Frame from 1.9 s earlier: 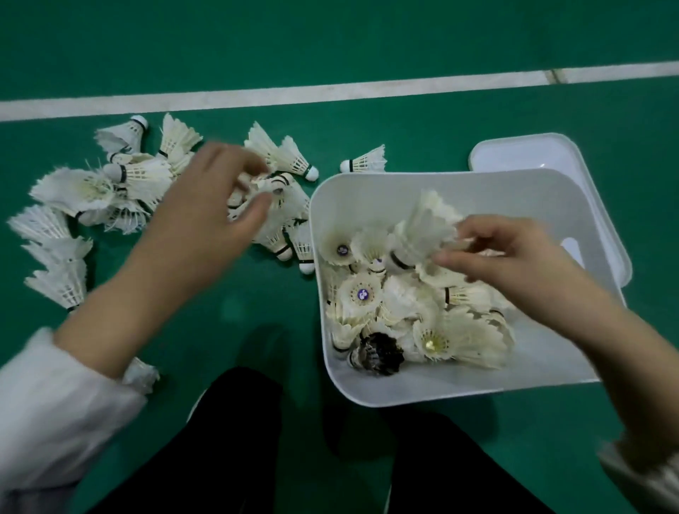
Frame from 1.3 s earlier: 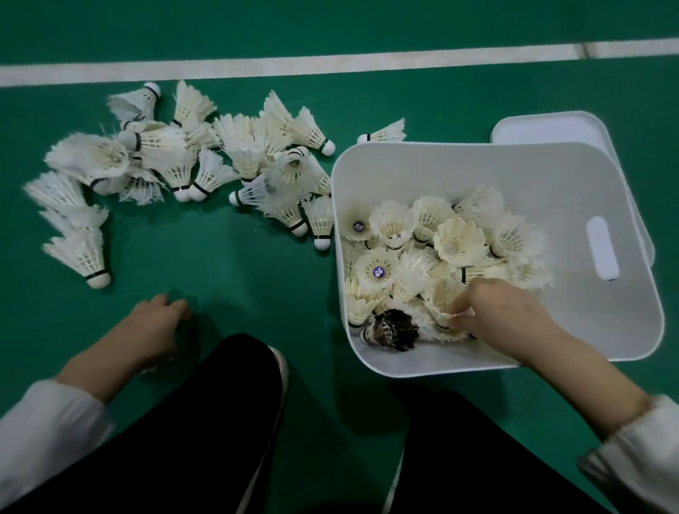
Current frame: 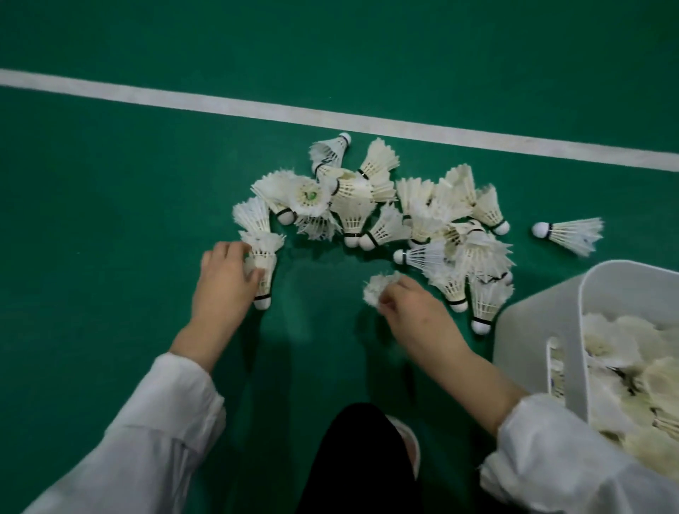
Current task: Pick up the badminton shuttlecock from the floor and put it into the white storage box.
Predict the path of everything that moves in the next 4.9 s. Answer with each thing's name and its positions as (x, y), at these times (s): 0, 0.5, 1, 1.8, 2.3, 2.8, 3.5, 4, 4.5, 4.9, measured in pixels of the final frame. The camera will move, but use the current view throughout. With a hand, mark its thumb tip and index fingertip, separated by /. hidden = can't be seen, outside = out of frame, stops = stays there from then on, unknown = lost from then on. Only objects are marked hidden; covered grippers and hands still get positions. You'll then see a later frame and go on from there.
frayed white shuttlecock: (380, 290) (381, 287) (392, 291) outside (630, 385) (561, 391) stops
white feather shuttlecock: (262, 278) (322, 318) (292, 335) (672, 377) outside outside outside outside outside (598, 452)
white feather shuttlecock: (262, 244) (296, 277) (319, 294) outside outside outside (540, 435) (565, 456) stops
left hand: (257, 268)/(243, 248) (313, 282)/(312, 303) (296, 287)/(283, 280) outside outside outside outside outside/(669, 394) outside/(675, 367) (614, 382)/(565, 385)
right hand: (384, 299)/(384, 300) (386, 288)/(386, 288) (396, 288)/(396, 289) outside (634, 399)/(625, 400) outside (569, 466)/(550, 450) (609, 482)/(575, 443) outside (606, 482)/(583, 464)

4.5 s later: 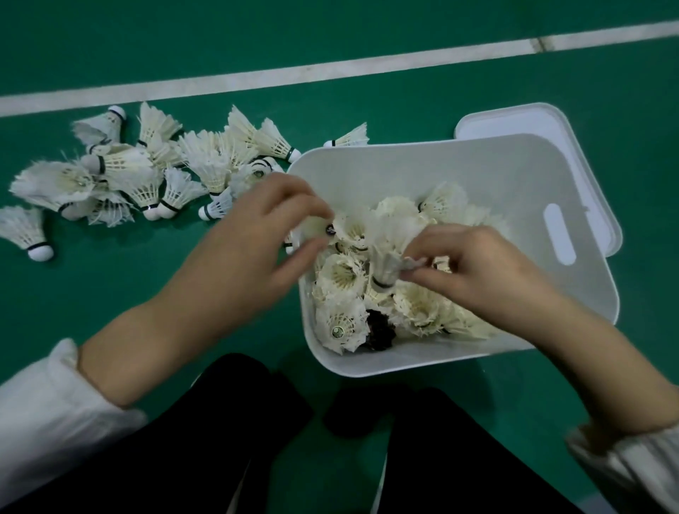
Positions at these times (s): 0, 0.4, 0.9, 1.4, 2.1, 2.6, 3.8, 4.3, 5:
white feather shuttlecock: (390, 249) (373, 314) (391, 327) stops
white plastic shuttlecock: (217, 208) (217, 208) (217, 208) (217, 208) (217, 208) (221, 221) (215, 119) (351, 175) (381, 216)
white feather shuttlecock: (179, 192) (179, 192) (179, 192) (179, 192) (185, 191) (171, 292) (180, 205) (257, 278) (294, 289)
white feather shuttlecock: (252, 224) (252, 224) (252, 224) (252, 224) (223, 252) (238, 265) (370, 152) (398, 244) (389, 268)
frayed white shuttlecock: hidden hidden hidden hidden hidden (137, 224) (144, 244) stops
left hand: (332, 239)/(328, 221) (304, 251)/(282, 269) (247, 250)/(248, 257) (194, 194)/(195, 195) (161, 173)/(158, 179) (189, 231)/(191, 204) (171, 99)/(173, 117) (347, 216)/(332, 187) (368, 222)/(367, 197)
right hand: (395, 272)/(396, 271) (379, 333)/(371, 328) (369, 289)/(357, 283) (247, 186)/(238, 178) (209, 249)/(225, 252) (225, 259)/(234, 262) (357, 132)/(380, 136) (403, 268)/(400, 266) (408, 231)/(404, 196)

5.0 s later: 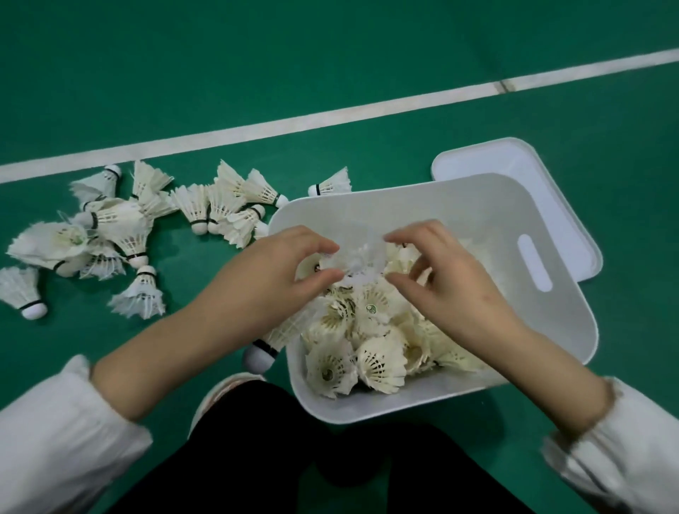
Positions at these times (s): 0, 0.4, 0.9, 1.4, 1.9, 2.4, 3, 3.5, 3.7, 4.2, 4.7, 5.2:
white plastic shuttlecock: (361, 258) (407, 222) (378, 242) stops
white feather shuttlecock: (281, 334) (326, 288) (296, 212) (314, 234) (302, 267) hidden hidden hidden hidden hidden hidden hidden
frayed white shuttlecock: (139, 297) (139, 297) (139, 297) (139, 297) (139, 297) (159, 298) (224, 221) (226, 218) (225, 217) (201, 208) (439, 259) (442, 290)
white feather shuttlecock: (233, 277) (233, 277) (233, 277) (233, 277) (233, 277) (233, 277) (241, 278) (141, 291) (133, 282) (144, 284) (270, 317) hidden
white feather shuttlecock: (132, 242) (132, 242) (132, 242) (132, 242) (132, 242) (132, 242) (132, 242) (136, 229) (138, 226) (152, 237) (347, 244) (386, 280)
left hand: (345, 267)/(345, 242) (353, 224)/(359, 212) (300, 236)/(303, 233) (279, 219)/(283, 200) (186, 286)/(190, 272) (141, 291)/(142, 292) (235, 283)/(235, 287) (135, 233)/(125, 222) (115, 233)/(100, 214) (125, 222)/(131, 237) (336, 213)/(341, 214) (387, 276)/(391, 281)
right hand: (385, 271)/(378, 239) (391, 234)/(394, 196) (368, 254)/(381, 243) (331, 243)/(336, 247) (308, 297)/(307, 294) (168, 317)/(167, 300) (234, 222)/(243, 229) (239, 232)/(244, 240) (238, 230)/(244, 239) (213, 211)/(219, 225) (447, 257)/(455, 277) (439, 298)/(429, 280)

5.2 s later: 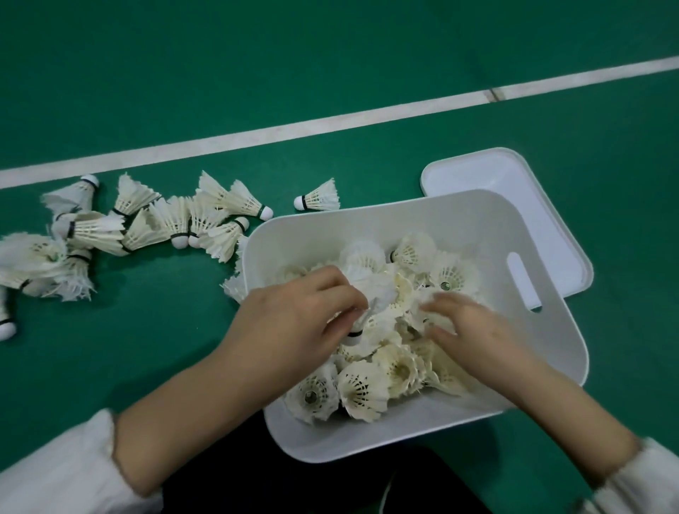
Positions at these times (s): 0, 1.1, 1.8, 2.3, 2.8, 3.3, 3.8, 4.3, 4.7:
frayed white shuttlecock: (428, 313) (424, 321) (422, 331) hidden hidden hidden hidden hidden hidden
white feather shuttlecock: (368, 305) (361, 301) (447, 278) (430, 316) hidden hidden hidden hidden hidden
white feather shuttlecock: (236, 288) (236, 288) (236, 288) (236, 288) (203, 291) (174, 294) (191, 288) (172, 293) (137, 275)
frayed white shuttlecock: (72, 278) (72, 278) (72, 278) (72, 278) (72, 278) (68, 276) (79, 298) (89, 316) (62, 326)
left hand: (366, 307)/(371, 310) (352, 326)/(345, 324) (280, 270)/(287, 267) (222, 299)/(217, 269) (189, 300)/(201, 301) (70, 281)/(62, 290) (65, 307)/(70, 322) (67, 265)/(47, 236) (39, 260)/(30, 274)
right hand: (425, 320)/(415, 300) (419, 340)/(409, 331) (441, 295)/(437, 292) (421, 326)/(411, 298) (177, 322)/(148, 293) (172, 300)/(154, 268) (168, 313)/(150, 267) (161, 304)/(160, 279) (108, 284)/(125, 290)

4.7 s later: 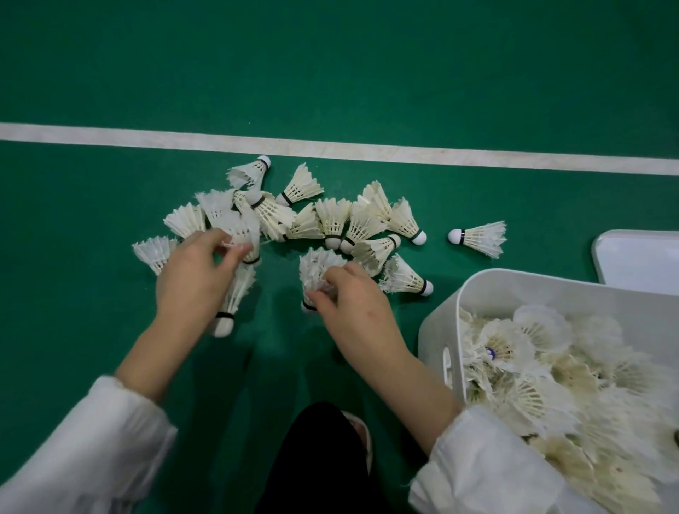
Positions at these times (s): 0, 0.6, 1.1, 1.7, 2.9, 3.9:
white feather shuttlecock: (319, 276) (565, 260) (556, 347) hidden hidden hidden
frayed white shuttlecock: (233, 299) (403, 339) (475, 422) (472, 450) (569, 346) hidden
white feather shuttlecock: (242, 231) (473, 247) (585, 353) (602, 371) hidden hidden
left hand: (247, 238)/(231, 247) (482, 278)/(459, 281) (604, 391)/(553, 361) (610, 403)/(571, 380) (607, 383)/(580, 372) (360, 306)/(361, 306)
right hand: (310, 284)/(321, 294) (585, 280)/(599, 292) (571, 375)/(566, 376) (589, 406)/(583, 358) (644, 384)/(626, 335) (507, 408)/(472, 384)

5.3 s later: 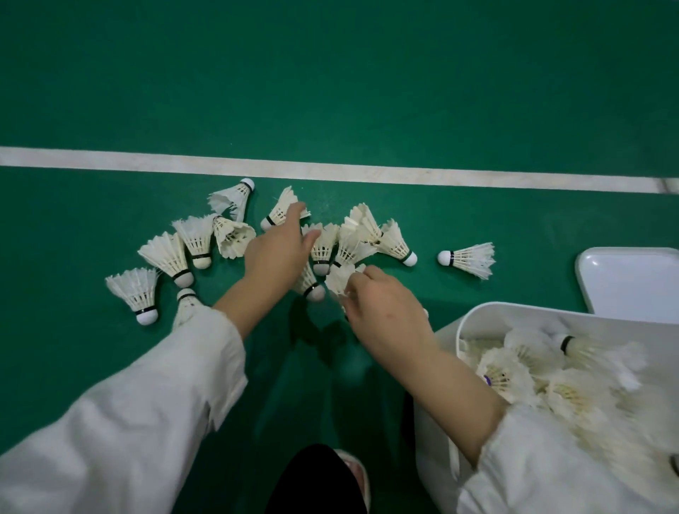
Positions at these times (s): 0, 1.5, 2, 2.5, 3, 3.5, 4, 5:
cream feather shuttlecock: (343, 281) (662, 415) hidden hidden hidden hidden hidden hidden
cream feather shuttlecock: (307, 282) outside outside (506, 467) (483, 451) (483, 451) (483, 451) hidden
cream feather shuttlecock: (321, 247) (632, 403) (665, 400) (658, 418) hidden hidden hidden hidden
white feather shuttlecock: (189, 308) (189, 308) (189, 308) (189, 308) (189, 308) (189, 308) (189, 308) (157, 327)
white feather shuttlecock: (351, 246) (351, 246) (351, 246) (351, 246) (351, 246) (351, 246) (337, 250) (303, 301)
frayed white shuttlecock: (410, 313) (410, 313) (410, 313) (410, 313) (410, 313) (410, 313) (410, 313) (179, 401)
left hand: (317, 227)/(301, 203) outside/(639, 435) (659, 473)/(651, 403) (561, 425)/(647, 420) (541, 385)/(542, 372) (352, 299)/(355, 274) (347, 260)/(345, 257) (179, 337)/(156, 352)
right hand: (349, 287)/(349, 285) (673, 431)/(665, 399) outside (664, 446)/(656, 401) (630, 396)/(635, 403) (549, 372)/(549, 376) (483, 379)/(485, 376) (308, 348)/(297, 335)

